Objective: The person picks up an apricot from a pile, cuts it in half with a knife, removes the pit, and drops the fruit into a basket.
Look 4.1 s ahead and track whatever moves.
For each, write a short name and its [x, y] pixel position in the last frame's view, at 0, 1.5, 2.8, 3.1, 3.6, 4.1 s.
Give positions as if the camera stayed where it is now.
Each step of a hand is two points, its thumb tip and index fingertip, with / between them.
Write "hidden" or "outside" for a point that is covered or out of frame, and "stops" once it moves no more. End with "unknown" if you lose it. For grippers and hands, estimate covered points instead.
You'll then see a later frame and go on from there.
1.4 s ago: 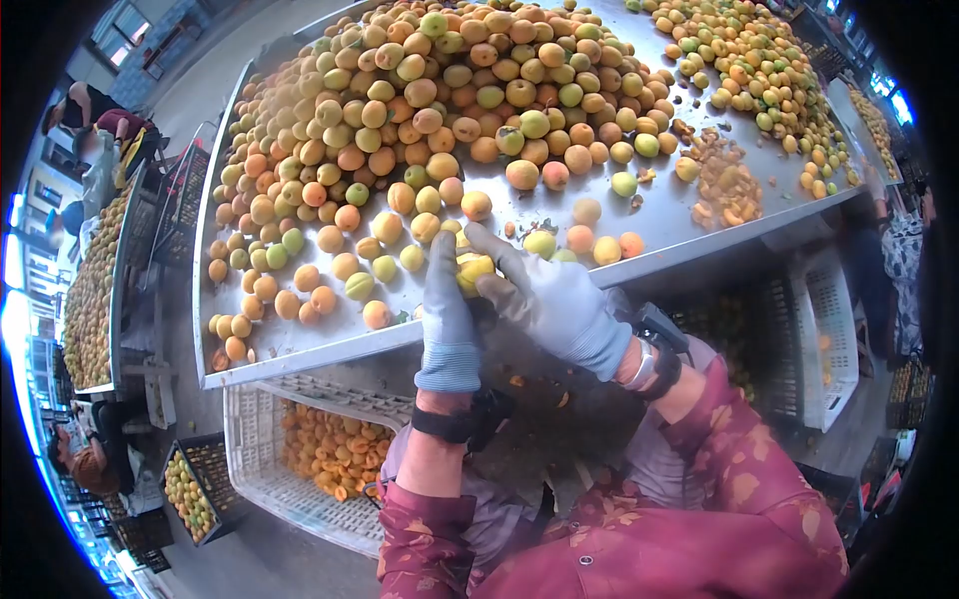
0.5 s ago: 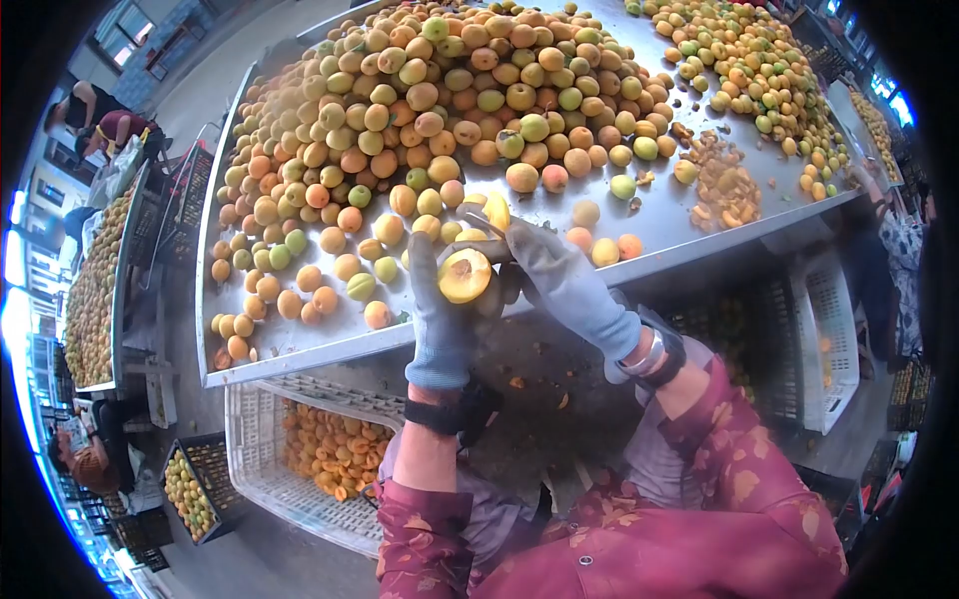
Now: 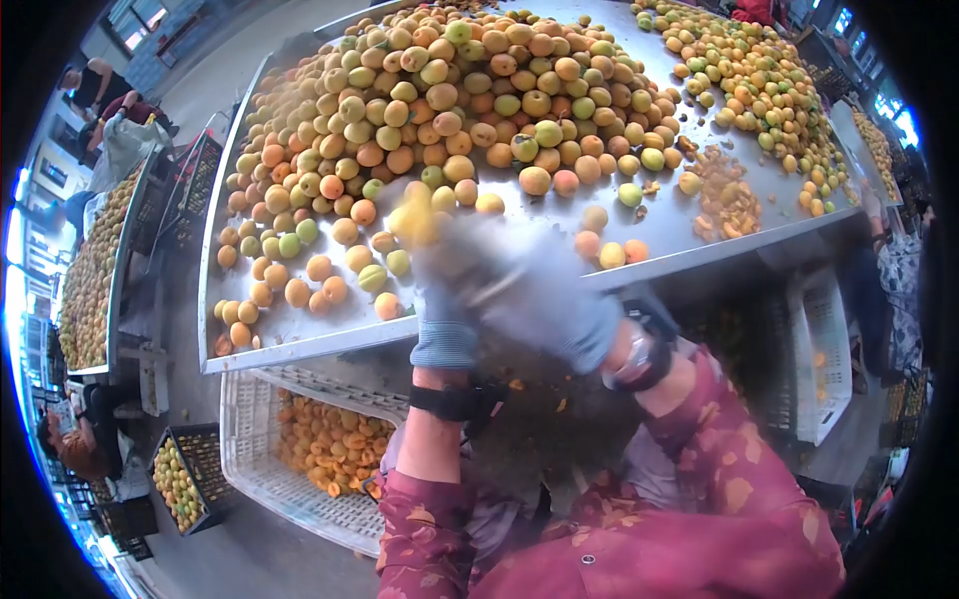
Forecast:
red-handled curved knife: [491, 289] [590, 206] [569, 243] [582, 223] stops
left hand: [422, 239]/[486, 232] [460, 229]/[499, 244] [481, 247]/[475, 239] [471, 237]/[481, 241] [475, 229]/[487, 236] [453, 222]/[494, 227]
right hand: [432, 287]/[428, 239] [571, 158]/[556, 116] [545, 252]/[530, 240] [545, 236]/[527, 217] [552, 218]/[531, 224] [560, 206]/[532, 225]

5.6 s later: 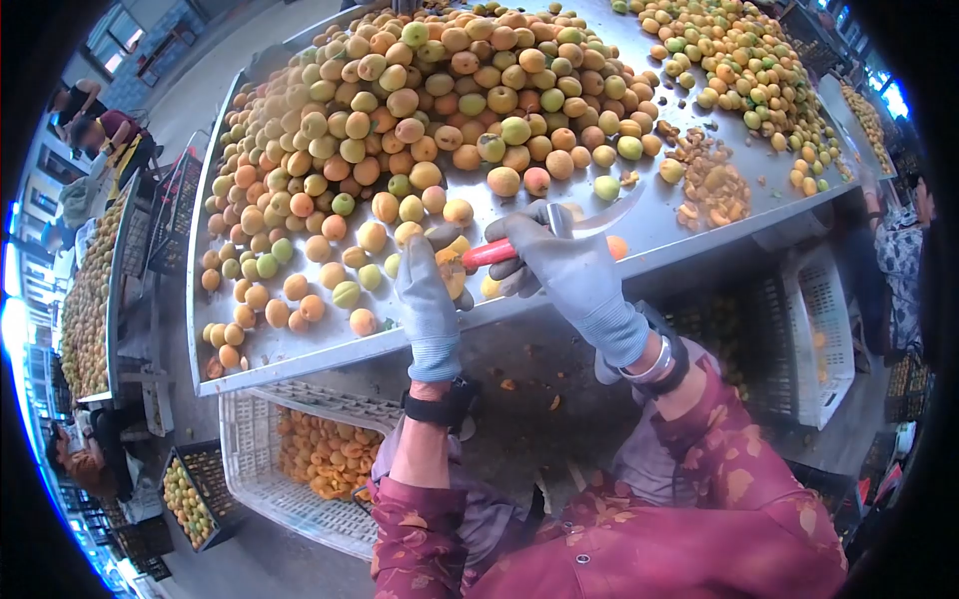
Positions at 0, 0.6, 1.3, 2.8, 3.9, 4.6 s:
yellow apricot, half with the pit: [450, 274] [451, 280] [435, 276] [454, 280] [426, 269] [425, 269]
red-handled curved knife: [548, 237] [549, 224] [538, 229] [523, 256] [540, 242] [534, 267]
left hand: [425, 247]/[432, 237] [447, 265]/[433, 237] [399, 233]/[455, 242] [451, 251]/[441, 241] [378, 241]/[424, 224] [380, 242]/[419, 225]
right hand: [511, 241]/[495, 243] [528, 209]/[499, 237] [524, 207]/[487, 232] [478, 272]/[471, 255] [494, 244]/[477, 239] [485, 272]/[472, 258]

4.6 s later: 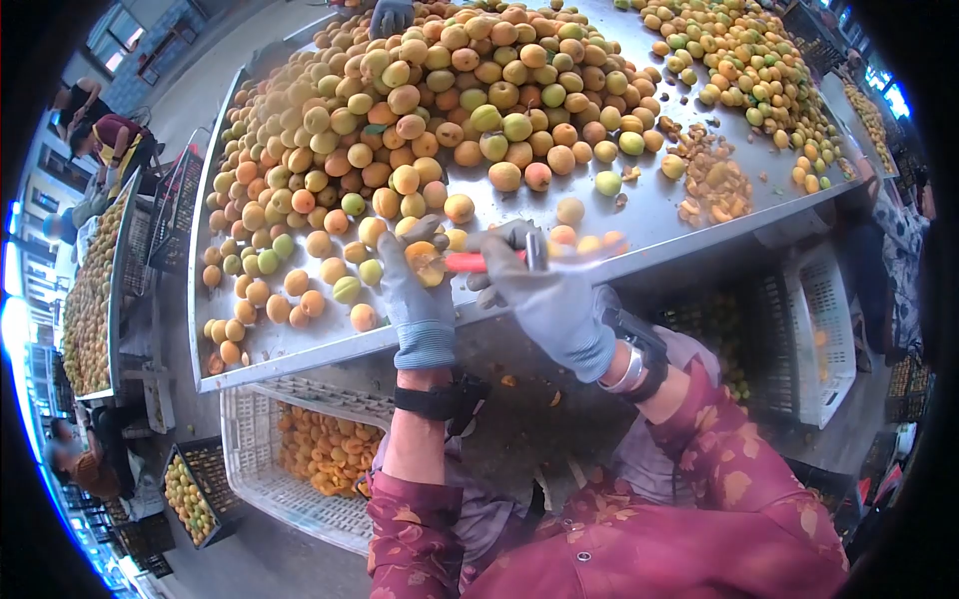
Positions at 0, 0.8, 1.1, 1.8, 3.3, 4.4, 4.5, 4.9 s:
yellow apricot, half with the pit: [426, 264] [404, 261] [349, 323] [390, 584] [383, 591] [382, 590] [377, 593] [364, 586]
red-handled curved knife: [535, 261] [493, 237] [511, 350] outside outside [402, 593] [398, 591] [377, 594]
left hand: [381, 236]/[420, 219] [371, 234]/[406, 219] [325, 298]/[349, 276] [368, 587]/[375, 557] [358, 595]/[374, 569] [363, 591]/[378, 570] [360, 596]/[373, 574] [348, 587]/[356, 566]
right hand: [485, 266]/[472, 252] [495, 282]/[474, 272] [506, 389]/[505, 369] outside outside [423, 595]/[392, 589] [419, 592]/[388, 586] [392, 592]/[361, 584]

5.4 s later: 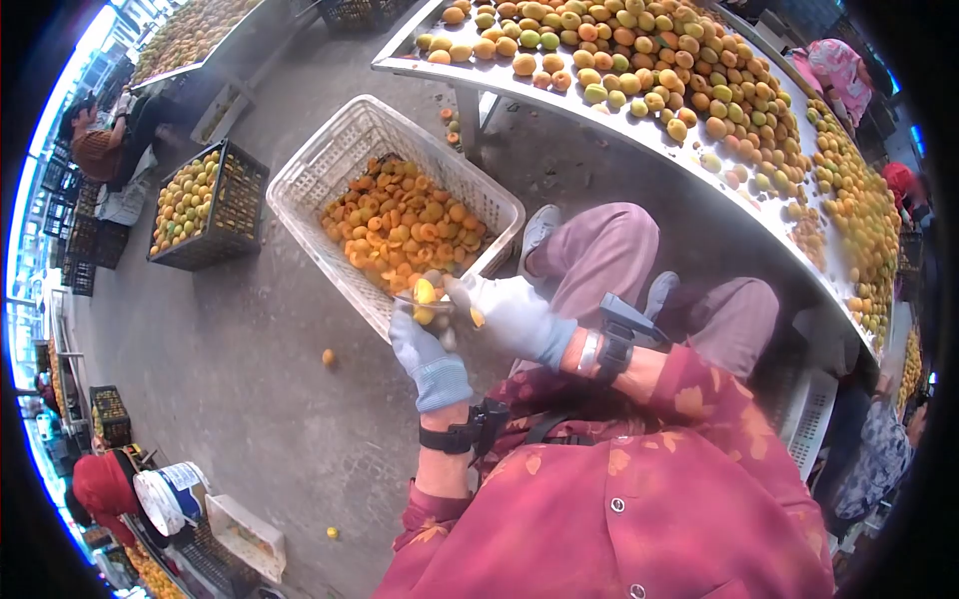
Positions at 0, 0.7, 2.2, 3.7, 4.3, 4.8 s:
yellow apricot, half with the pit: [424, 299] [411, 291] [410, 294] [461, 290] [445, 291] [448, 290]
red-handled curved knife: [448, 307] [462, 278] [439, 287] [495, 253] [502, 288] [503, 306]
left hand: [394, 296]/[425, 274] [385, 279]/[417, 260] [388, 289]/[411, 281] [450, 290]/[451, 259] [432, 293]/[432, 265] [440, 294]/[435, 262]
right hand: [462, 311]/[455, 288] [466, 291]/[465, 275] [442, 282]/[448, 283] [478, 277]/[472, 275] [502, 313]/[505, 300] [501, 329]/[510, 312]

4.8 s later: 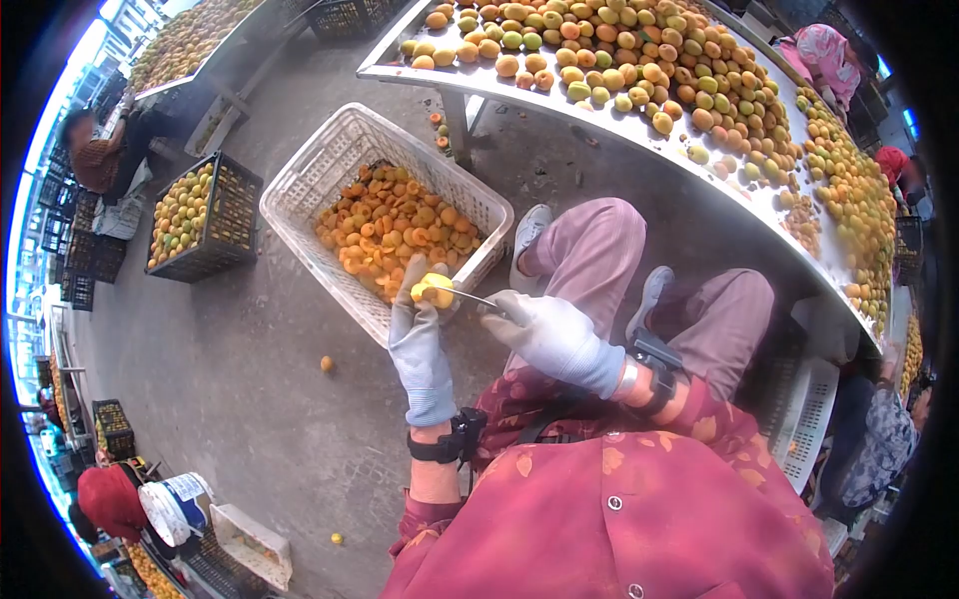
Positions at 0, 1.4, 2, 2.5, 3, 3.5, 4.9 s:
yellow apricot, half with the pit: [433, 291] [453, 311] [449, 299] [446, 300] [448, 301] [453, 308] [459, 292]
left hand: [424, 294]/[421, 263] [432, 303]/[453, 277] [424, 296]/[445, 266] [420, 296]/[443, 263] [419, 295]/[445, 266] [428, 295]/[451, 276] [448, 290]/[454, 265]
right hand: [487, 327]/[496, 310] [511, 331]/[522, 342] [492, 327]/[504, 325] [492, 326]/[506, 320] [492, 336]/[503, 322] [492, 335]/[504, 326] [485, 324]/[498, 329]

